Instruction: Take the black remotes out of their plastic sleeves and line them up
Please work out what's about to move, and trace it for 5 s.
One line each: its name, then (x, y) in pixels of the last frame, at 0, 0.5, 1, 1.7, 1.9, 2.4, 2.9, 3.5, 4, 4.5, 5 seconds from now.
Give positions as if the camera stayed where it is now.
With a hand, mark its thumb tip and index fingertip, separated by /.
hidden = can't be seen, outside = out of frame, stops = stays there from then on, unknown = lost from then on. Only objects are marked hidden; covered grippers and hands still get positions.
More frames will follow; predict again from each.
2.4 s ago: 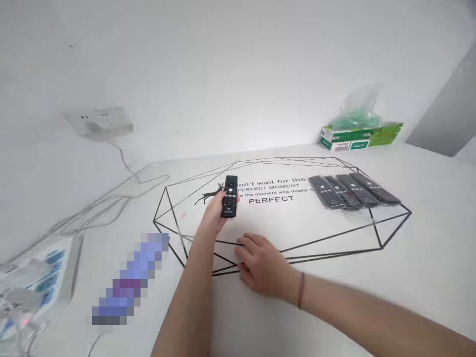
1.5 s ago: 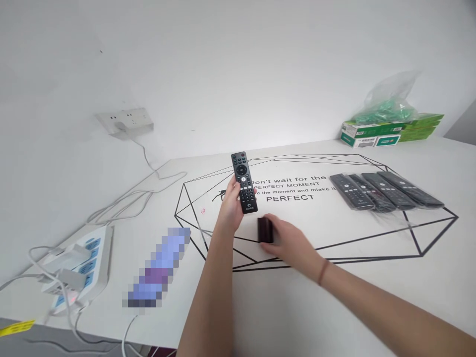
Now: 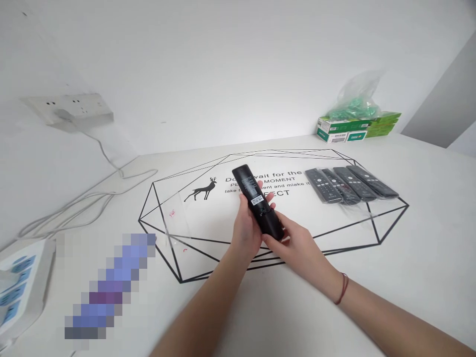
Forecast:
black remote control: (257, 200) (260, 203) (259, 202) (253, 206) (253, 207) (261, 202) (272, 208) (275, 210) (283, 208) stops
black battery cover: (273, 226) (275, 225) (274, 224) (263, 226) (263, 226) hidden hidden hidden hidden hidden hidden
clear plastic sleeve: (176, 221) (176, 221) (176, 221) (176, 221) (176, 221) (176, 221) (176, 221) (176, 221) (176, 221) (176, 206) (212, 201)
left hand: (242, 192)/(259, 185) (244, 193)/(268, 193) (245, 194)/(270, 194) (238, 197)/(261, 201) (240, 197)/(263, 201) (254, 192)/(252, 188) (262, 195)/(271, 194) (264, 196)/(273, 197) (236, 193)/(224, 178) (195, 217)/(197, 210) (220, 205)/(213, 197)
right hand: (269, 237)/(262, 220) (268, 234)/(273, 199) (269, 233)/(271, 203) (267, 235)/(263, 204) (266, 235)/(264, 204) (263, 229)/(260, 209) (270, 224)/(269, 224) (282, 206)/(267, 222) (288, 204)/(271, 215) stops

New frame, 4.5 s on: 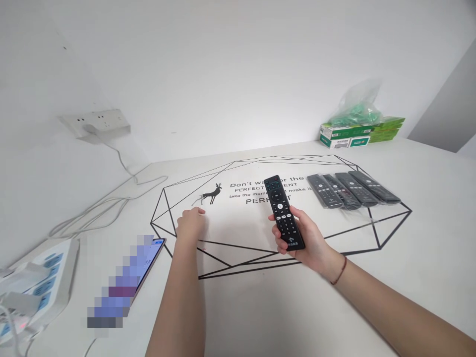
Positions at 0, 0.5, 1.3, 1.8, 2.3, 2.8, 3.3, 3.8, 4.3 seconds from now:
black remote control: (283, 212) (284, 212) (276, 219) (266, 229) (264, 218) (268, 215) (259, 216) (257, 198) (265, 193)
black battery cover: hidden hidden hidden hidden (282, 230) (286, 225) (274, 234) (270, 217) hidden
clear plastic sleeve: (184, 209) (218, 204) (205, 190) (201, 189) (206, 187) (215, 188) (233, 190) (253, 192) (266, 197)
left hand: (202, 220)/(203, 214) (225, 209)/(218, 202) (214, 188)/(206, 189) (210, 185)/(205, 187) (214, 185)/(210, 187) (225, 184)/(220, 185) (250, 196)/(241, 186) (267, 204)/(269, 199) (287, 215)/(283, 207)
right hand: (288, 207)/(272, 218) (288, 207)/(271, 218) (278, 221)/(265, 229) (271, 223)/(263, 244) (271, 231)/(271, 217) (274, 227)/(276, 211) (276, 241)/(272, 214) (276, 225)/(276, 205) (284, 218)/(278, 205)

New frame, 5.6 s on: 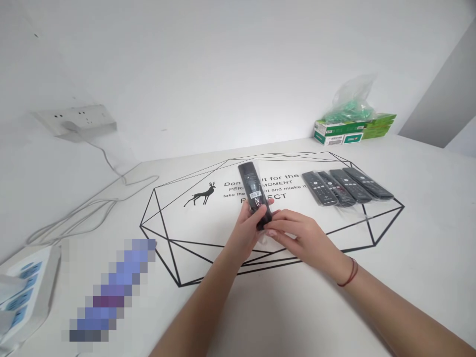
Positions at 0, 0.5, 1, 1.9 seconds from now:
black remote control: (255, 194) (270, 195) (281, 192) (277, 194)
clear plastic sleeve: (257, 199) (271, 198) (281, 195) (277, 194)
left hand: (268, 205)/(266, 200) (293, 231)/(283, 208) (290, 237)/(287, 209) (276, 221)/(270, 202)
right hand: (272, 231)/(265, 235) (275, 217)/(287, 219) (283, 213)/(299, 219) (280, 201)/(281, 211)

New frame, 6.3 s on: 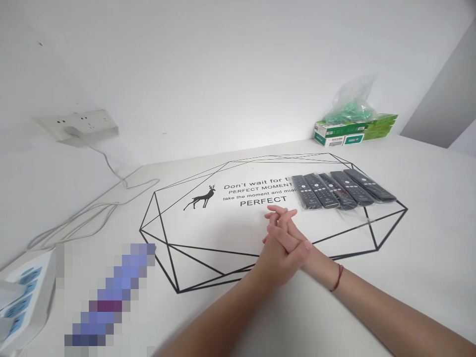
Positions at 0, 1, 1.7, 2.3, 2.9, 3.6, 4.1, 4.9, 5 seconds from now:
black remote control: (306, 192) (302, 191) (266, 202) (256, 205) (248, 201) (257, 218) (257, 220) (253, 227) (253, 227)
clear plastic sleeve: (306, 192) (302, 191) (268, 205) (257, 210) (252, 206) (245, 200) (237, 199) (150, 198) (165, 195)
left hand: (304, 244)/(297, 213) (278, 221)/(278, 211) (265, 206)/(269, 205) (259, 202)/(267, 202) (248, 198)/(257, 196) (239, 192)/(250, 188) (232, 188)/(247, 187) (168, 203)/(146, 194) (179, 212)/(156, 202)
right hand: (272, 223)/(266, 210) (302, 210)/(297, 208) (285, 207)/(283, 203) (278, 211)/(273, 212) (274, 224)/(279, 214) (266, 238)/(259, 233) stops

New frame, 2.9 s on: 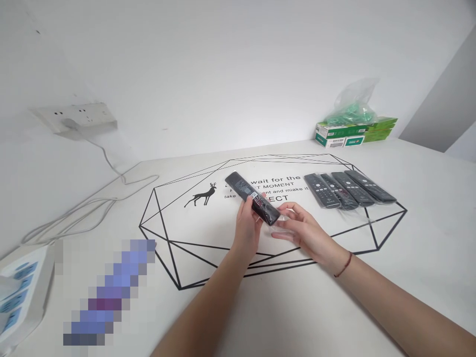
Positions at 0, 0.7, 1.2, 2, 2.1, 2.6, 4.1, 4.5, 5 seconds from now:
black remote control: (253, 198) (262, 215) (263, 217) (258, 224) (259, 224) (260, 222) (270, 214) (270, 214) (253, 207)
clear plastic sleeve: (258, 203) (252, 197) (245, 196) (153, 193) (168, 191) (196, 206) (189, 218) stops
left hand: (252, 196)/(260, 194) (244, 189)/(254, 186) (236, 185)/(250, 185) (170, 199)/(147, 190) (181, 209)/(157, 198) (200, 212)/(191, 204) (269, 206)/(284, 209) (267, 205)/(281, 210) (249, 196)/(265, 208)
right hand: (278, 222)/(282, 213) (270, 236)/(263, 231) (269, 233)/(264, 230) (267, 237)/(262, 232) (267, 236)/(263, 232) (268, 233)/(264, 231) (272, 221)/(267, 230) (270, 221)/(265, 229) (269, 220)/(263, 234)

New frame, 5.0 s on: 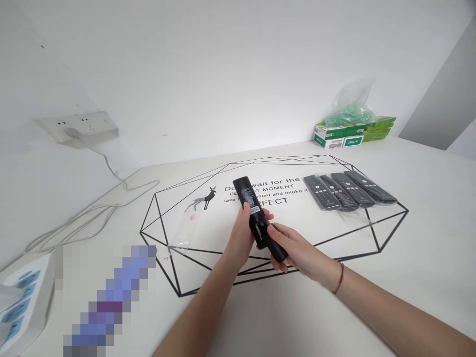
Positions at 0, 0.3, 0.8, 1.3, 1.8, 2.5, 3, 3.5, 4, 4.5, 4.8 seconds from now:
black remote control: (251, 211) (226, 208) (209, 203) (211, 208) (212, 209) (210, 208) (207, 215) stops
black battery cover: (276, 247) (275, 247) (276, 247) (275, 247) (276, 245) (260, 244) (216, 247) (203, 258) (200, 249) stops
left hand: (247, 201)/(264, 211) (236, 203)/(229, 200) (215, 210)/(208, 199) (214, 208)/(207, 201) (214, 211)/(208, 209) (210, 206)/(206, 201) (174, 203)/(180, 199) (185, 204)/(190, 200) (194, 204)/(199, 200) (252, 215)/(256, 214) (273, 228)/(277, 230)
right hand: (268, 224)/(262, 238) (267, 225)/(263, 239) (267, 226)/(264, 241) (267, 226)/(264, 241) (267, 238)/(265, 242) (261, 256)/(256, 230) (206, 259)/(209, 237) (211, 281)/(204, 261) (198, 286)/(198, 256) (310, 206)/(316, 195) (318, 203)/(316, 202)

